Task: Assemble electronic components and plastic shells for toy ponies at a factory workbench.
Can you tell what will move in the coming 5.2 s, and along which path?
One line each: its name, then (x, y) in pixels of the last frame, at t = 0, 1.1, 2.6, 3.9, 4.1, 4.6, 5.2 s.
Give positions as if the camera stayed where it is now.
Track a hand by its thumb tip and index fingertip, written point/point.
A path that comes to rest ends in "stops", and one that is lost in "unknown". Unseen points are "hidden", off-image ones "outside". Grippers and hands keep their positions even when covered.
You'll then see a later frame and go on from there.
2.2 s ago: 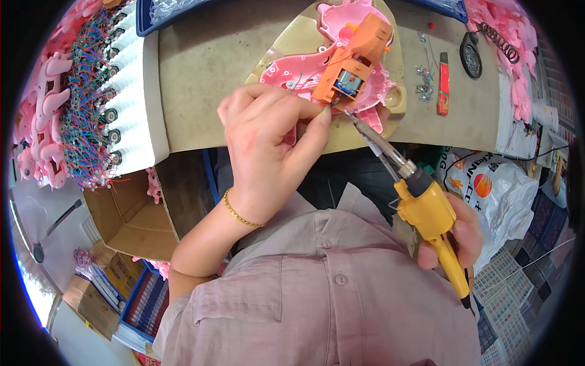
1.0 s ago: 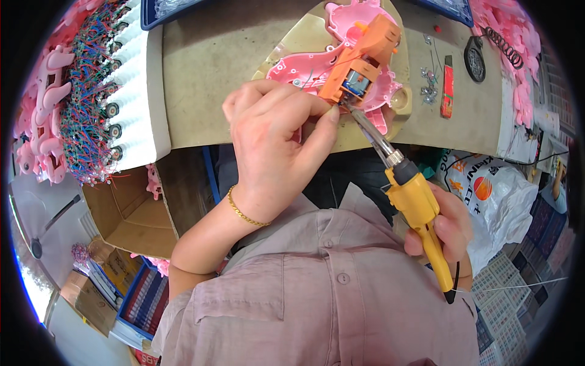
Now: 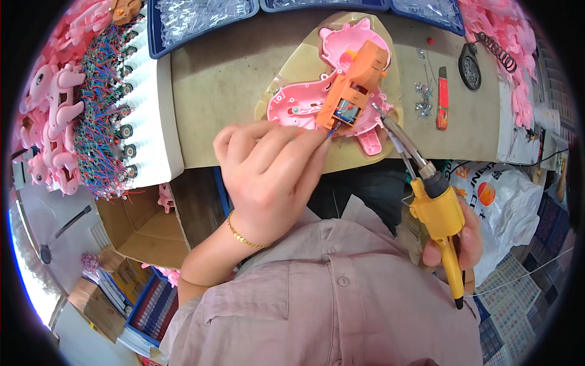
yellow soldering iron: (438, 209) (423, 199) (450, 200) (429, 202) (428, 203) (425, 206) (422, 207)
wire harness with speaker and LEDs: (331, 134) (307, 149) hidden (308, 154) stops
left hand: (316, 144)/(313, 137) (323, 136)/(319, 132) (322, 139)/(328, 131) (325, 135)/(324, 127) (328, 133)/(326, 128) (329, 133)/(326, 131) (332, 137)/(328, 134)
right hand: (447, 239)/(439, 181) (421, 243)/(458, 203) (440, 252)/(486, 209) (433, 248)/(465, 197) (432, 242)/(453, 195) (423, 238)/(452, 217) (413, 241)/(456, 223)

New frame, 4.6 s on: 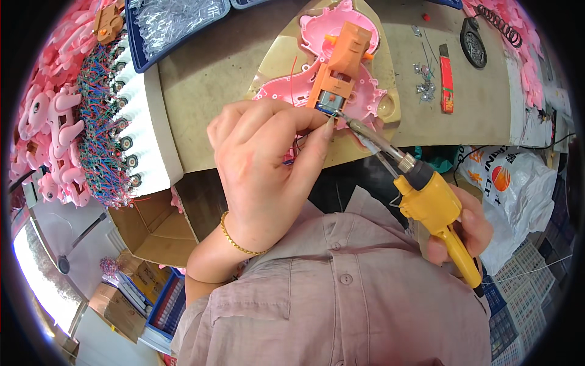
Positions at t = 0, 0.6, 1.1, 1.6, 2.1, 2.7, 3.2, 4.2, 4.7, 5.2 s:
yellow soldering iron: (430, 199) (426, 202) (455, 192) (508, 164) (516, 142) (461, 176) (445, 169) (441, 170) (551, 132) (529, 66)
orange motor gearbox: (340, 69) (340, 69) (340, 69) (340, 69) (322, 89) (301, 81) (300, 78) (302, 77) (290, 93) (311, 95)
wire harness with speaker and LEDs: (293, 151) (293, 152) (294, 151) (305, 148) (305, 148) (292, 143) (289, 143) hidden hidden (260, 150)
left hand: (317, 127)/(312, 126) (321, 131)/(315, 129) (315, 129)/(308, 128) (255, 109)/(246, 72) (295, 73)/(296, 60) (322, 122)/(319, 117) (324, 119)/(319, 117) (325, 111)/(319, 114) (306, 122)/(302, 123) (246, 144)/(243, 125)
right hand: (429, 234)/(459, 212) (418, 238)/(463, 220) (439, 250)/(496, 206) (490, 203)/(511, 167) (513, 175)/(522, 146) (451, 260)/(493, 190) (437, 241)/(477, 197) (445, 234)/(480, 174) (540, 170)/(551, 144) (499, 96)/(495, 85)

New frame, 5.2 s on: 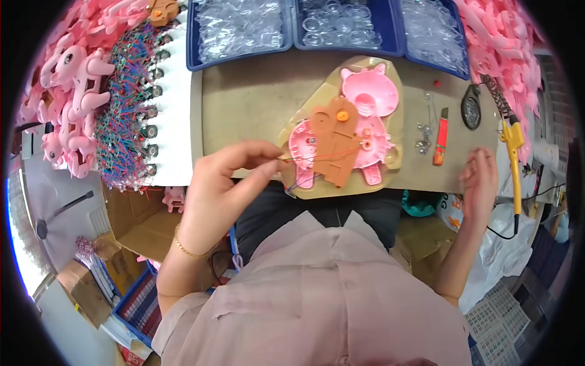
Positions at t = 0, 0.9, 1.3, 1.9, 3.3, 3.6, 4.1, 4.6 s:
orange motor gearbox: (335, 139) (354, 116) (351, 157) (351, 157) (351, 157) (351, 157) (351, 157) (346, 160)
wire harness with speaker and LEDs: (297, 176) (249, 100) (279, 119) (274, 111) (263, 105) (279, 121) (287, 98) (292, 93)
left hand: (276, 166)/(275, 150) (265, 118)/(257, 108) (295, 157)/(299, 137) (272, 167)/(272, 151) (283, 182)/(293, 148) (279, 185)/(290, 148) (266, 138)/(266, 118) (301, 103)/(312, 99)
right hand: (482, 154)/(481, 145) (408, 111)/(409, 92) (344, 140)/(319, 86) (313, 155)/(319, 146) (308, 147)/(301, 120) (291, 125)/(294, 103) (293, 94)/(312, 96) (379, 167)/(381, 155)

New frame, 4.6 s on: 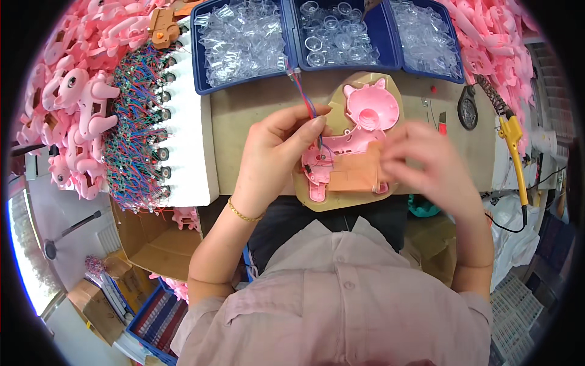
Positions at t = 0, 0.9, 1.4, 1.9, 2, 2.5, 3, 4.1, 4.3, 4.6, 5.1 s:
orange motor gearbox: (358, 171) (350, 196) (350, 196) (350, 196) (350, 196) (350, 196) (355, 171) (361, 158) (361, 159) (356, 160) (356, 160)
wire harness with speaker and LEDs: (313, 115) (334, 146) (339, 138) (344, 132) (344, 128) (352, 131) (311, 132) (326, 124) (326, 124) (326, 124) (332, 124)
left hand: (317, 122)/(325, 116) (330, 131)/(333, 118) (335, 145)/(338, 127) (333, 134)/(331, 125) (333, 135)/(332, 126) (338, 133)/(339, 121) (302, 108)/(314, 100) (329, 172)/(344, 149) (332, 171)/(348, 151) (322, 162)/(316, 134) (329, 152)/(334, 140)
right hand: (389, 177)/(390, 166) (395, 186)/(395, 172) (377, 160)/(375, 155) (354, 157)/(351, 148) (355, 155)/(353, 147) (358, 156)/(351, 145) (373, 189)/(357, 149) (390, 174)/(391, 139) (386, 171)/(389, 140) (391, 154)/(393, 129) (400, 99)/(381, 88)

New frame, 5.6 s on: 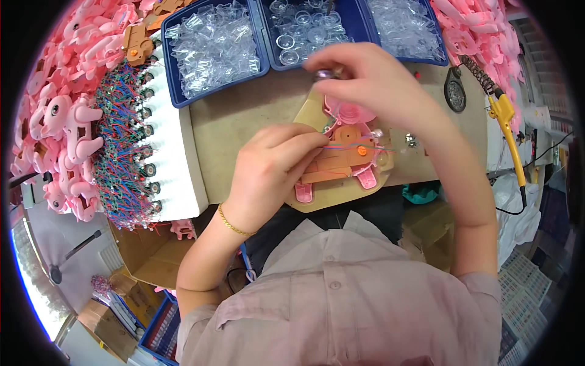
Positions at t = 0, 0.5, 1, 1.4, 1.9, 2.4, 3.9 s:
wire harness with speaker and LEDs: (329, 130) (329, 132) (330, 134) (332, 138) (326, 144) (324, 138) (345, 143)
left hand: (312, 152)/(321, 138) (313, 144)/(312, 132) (313, 149)/(316, 138) (315, 155)/(319, 144) (314, 157)/(319, 144) (308, 152)/(307, 139) (332, 173)/(342, 149)
right hand: (321, 95)/(313, 76) (359, 121)/(362, 109) (368, 125)/(373, 114) (361, 109)/(370, 102) (360, 113)/(363, 103) (361, 113)/(358, 104) (396, 169)/(395, 170)

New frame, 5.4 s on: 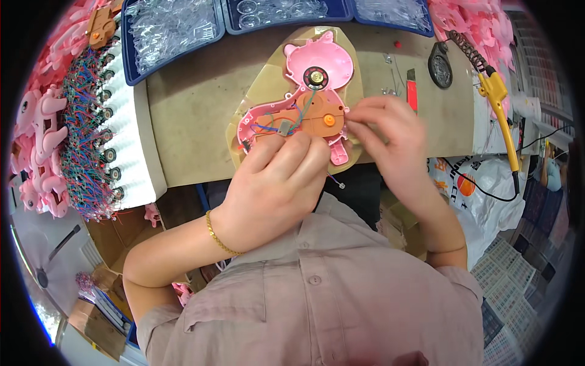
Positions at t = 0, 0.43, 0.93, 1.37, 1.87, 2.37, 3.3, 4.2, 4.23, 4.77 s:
pink pony shell half with blue linkage: hidden hidden hidden hidden hidden (126, 27) (44, 102) (239, 104) (240, 106) (259, 113)
left hand: (302, 170)/(306, 159) (308, 172)/(313, 156) (299, 178)/(324, 142) (85, 24)/(84, 23) (95, 11)/(92, 10) (104, 50)/(124, 21) unknown
right hand: (358, 122)/(355, 111) (358, 121)/(361, 111) (306, 14)/(296, 1) (299, 8)/(288, 2) outside (303, 13)/(302, 7) (361, 147)/(369, 128) (320, 158)/(308, 149) (321, 158)/(308, 150) (294, 143)/(297, 129)

